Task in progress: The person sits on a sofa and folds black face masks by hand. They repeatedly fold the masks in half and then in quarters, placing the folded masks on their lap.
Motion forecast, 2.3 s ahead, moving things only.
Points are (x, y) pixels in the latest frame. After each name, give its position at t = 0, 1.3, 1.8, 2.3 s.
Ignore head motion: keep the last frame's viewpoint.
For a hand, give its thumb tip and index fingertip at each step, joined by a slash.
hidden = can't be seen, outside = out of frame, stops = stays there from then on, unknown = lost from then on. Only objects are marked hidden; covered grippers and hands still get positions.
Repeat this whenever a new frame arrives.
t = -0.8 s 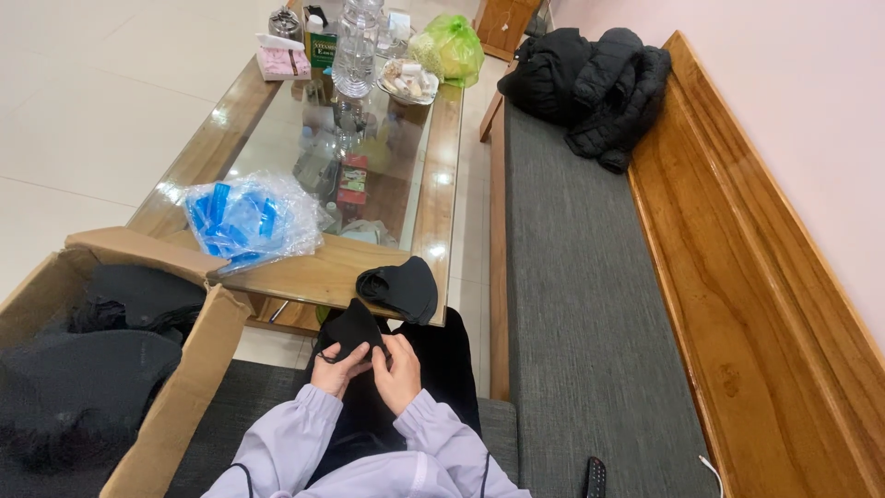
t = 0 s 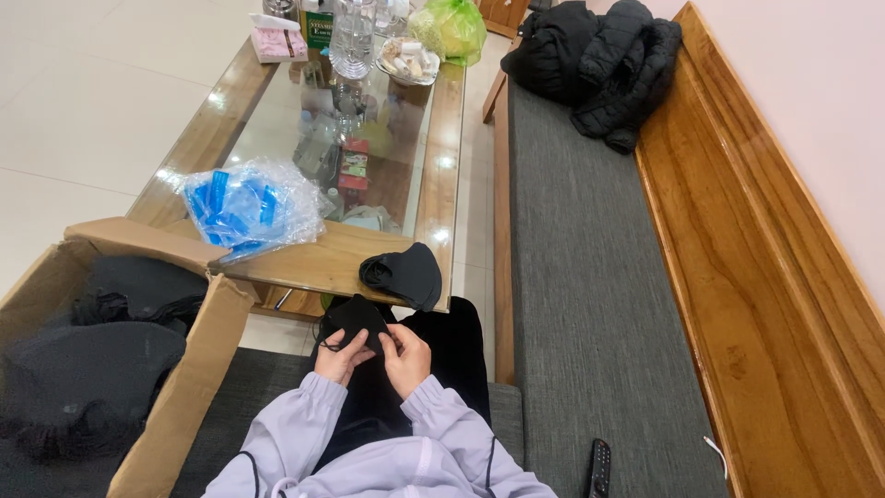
black face mask: (355, 322) (409, 273) stops
left hand: (374, 326)/(359, 334) (370, 342)/(370, 329) (368, 342)/(369, 328) (373, 338)/(377, 329)
right hand: (382, 334)/(382, 330) (426, 285)/(432, 274) (425, 288)/(435, 273) (414, 287)/(448, 268)

